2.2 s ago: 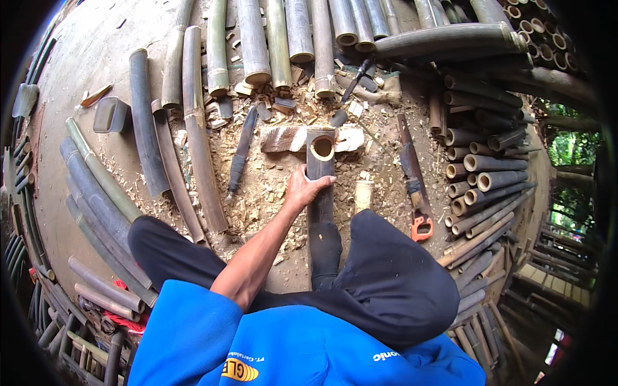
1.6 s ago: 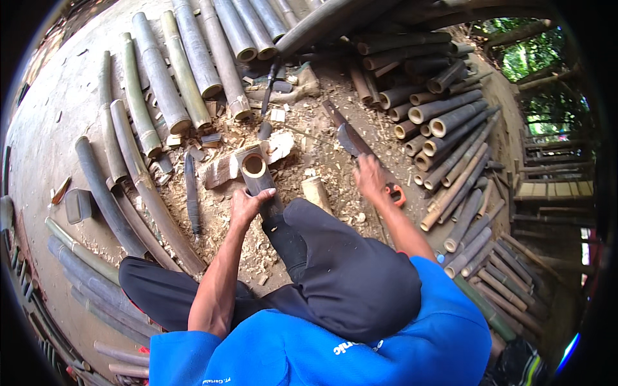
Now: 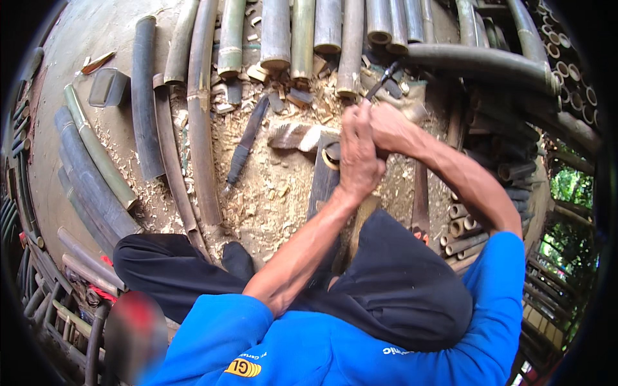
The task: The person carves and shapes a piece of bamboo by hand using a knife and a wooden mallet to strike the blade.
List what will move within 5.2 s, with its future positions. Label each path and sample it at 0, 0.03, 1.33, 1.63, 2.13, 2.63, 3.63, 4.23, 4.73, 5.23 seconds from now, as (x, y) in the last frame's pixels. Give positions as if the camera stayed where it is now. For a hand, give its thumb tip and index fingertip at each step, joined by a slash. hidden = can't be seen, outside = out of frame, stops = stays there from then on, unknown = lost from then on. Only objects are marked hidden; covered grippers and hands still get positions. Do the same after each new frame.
curved carving knife with wrapped grip: (353, 152) (356, 153) (317, 187) (332, 180) (350, 205) (313, 165) (344, 156) (354, 154) (332, 170) (351, 204)
left hand: (373, 148)/(366, 102) (378, 156)/(374, 109) (272, 209)/(270, 196) (281, 194)/(280, 187) (339, 235)/(321, 219) (273, 192)/(265, 185) (293, 170)/(291, 166) (300, 156)/(299, 152) (276, 172)/(277, 169) (347, 235)/(335, 227)
right hand: (362, 134)/(360, 127) (367, 143)/(365, 133) (328, 177)/(312, 184) (330, 176)/(313, 181) (343, 175)/(336, 188) (324, 157)/(313, 158) (334, 156)/(327, 154) (337, 155)/(331, 151) (324, 172)/(303, 171) (342, 183)/(342, 197)

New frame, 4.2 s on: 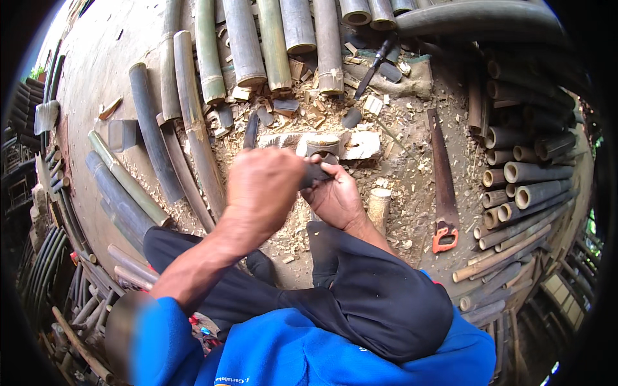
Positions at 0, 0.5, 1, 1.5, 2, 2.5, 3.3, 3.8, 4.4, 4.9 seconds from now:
curved carving knife with wrapped grip: (309, 173) (299, 193) (344, 213) (288, 177) (286, 183) (330, 205) (342, 160) (348, 169) (354, 179) (351, 170)
left hand: (273, 176)/(271, 173) (255, 194)/(255, 191) (350, 239)/(340, 231) (260, 187)/(259, 179) (270, 211)/(257, 192) (316, 249)/(313, 238) (373, 165)/(378, 124) (353, 146)/(333, 93) (379, 200)/(403, 143) (375, 201)/(391, 149)
right hand: (324, 163)/(315, 160) (314, 181)/(294, 183) (339, 188)/(342, 202) (313, 165)/(298, 165) (299, 170)/(288, 173) (323, 209)/(314, 204) (362, 139)/(364, 133) (350, 133)/(347, 119) (373, 201)/(366, 177) (369, 200)/(360, 181)

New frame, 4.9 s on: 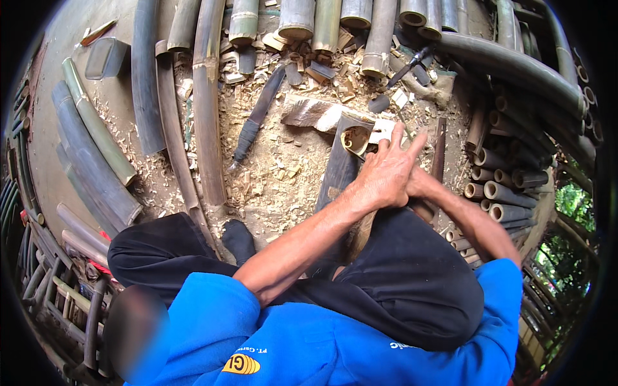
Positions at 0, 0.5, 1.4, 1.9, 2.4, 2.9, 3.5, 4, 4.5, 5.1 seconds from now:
curved carving knife with wrapped grip: (371, 152) (350, 155) (303, 162) (329, 197) (356, 146) (374, 141) (364, 143) (355, 155) (335, 184) (401, 159)
left hand: (395, 188)/(420, 142) (377, 194)/(402, 168) (267, 174)/(270, 161) (330, 224)/(314, 203) (318, 151)/(316, 151) (398, 178)/(437, 160) (405, 154)/(422, 103) (369, 206)/(400, 183) (350, 191)/(389, 174) (226, 104)/(199, 95)
right hand: (380, 186)/(373, 165) (360, 191)/(355, 164) (331, 154)/(313, 157) (340, 165)/(331, 182) (349, 140)/(323, 133) (391, 166)/(396, 152) (397, 145)/(390, 132) (355, 196)/(358, 177) (346, 164)/(339, 166) (398, 167)/(408, 161)

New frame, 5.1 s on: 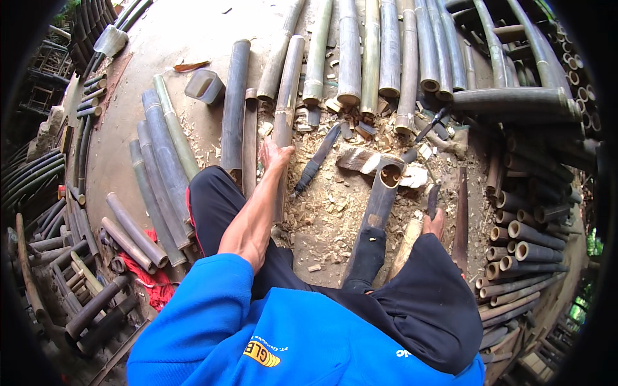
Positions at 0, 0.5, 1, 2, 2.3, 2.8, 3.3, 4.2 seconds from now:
curved carving knife with wrapped grip: (433, 209) (433, 208) (433, 208) (433, 208) (433, 208) (433, 208) (420, 208) (388, 223)
long tan bamboo pole: (284, 124) (417, 106) (484, 133) (505, 184) (510, 175) (430, 145) (396, 123) (285, 131)
left hand: (296, 151)/(275, 140) (430, 161)/(416, 114) (482, 189)/(496, 134) (466, 224)/(496, 179) (463, 225)/(484, 173) (438, 208)/(456, 157) (420, 154)/(415, 118) (375, 246)/(372, 219)
right hand: (430, 217)/(439, 211) (388, 203)/(401, 173) (392, 187)/(399, 165) (582, 167)/(591, 150) unknown

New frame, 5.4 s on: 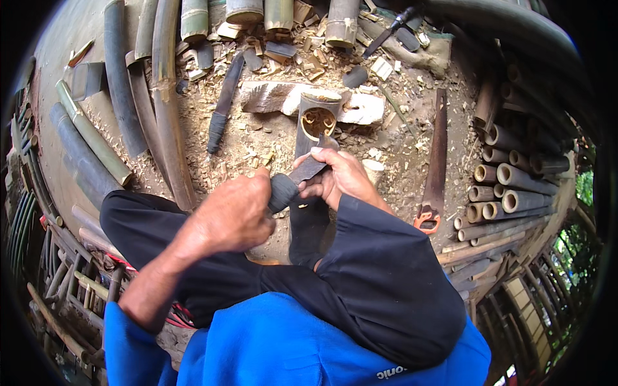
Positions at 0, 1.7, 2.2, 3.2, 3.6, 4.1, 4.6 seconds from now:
curved carving knife with wrapped grip: (293, 181) (304, 165) (364, 119) (345, 142) (338, 139) (323, 127) (275, 164)
left hand: (266, 214)/(256, 191) (277, 195)/(269, 187) (391, 150)/(421, 137) (386, 166)/(404, 99) (350, 188)/(402, 155) (324, 187)/(368, 172) (227, 172)/(225, 165)
right hand: (322, 146)/(303, 157) (313, 152)/(289, 149) (390, 138)/(392, 126) (380, 163)/(373, 143) (346, 191)/(346, 163) (322, 171)/(324, 153) (302, 146)/(278, 147)

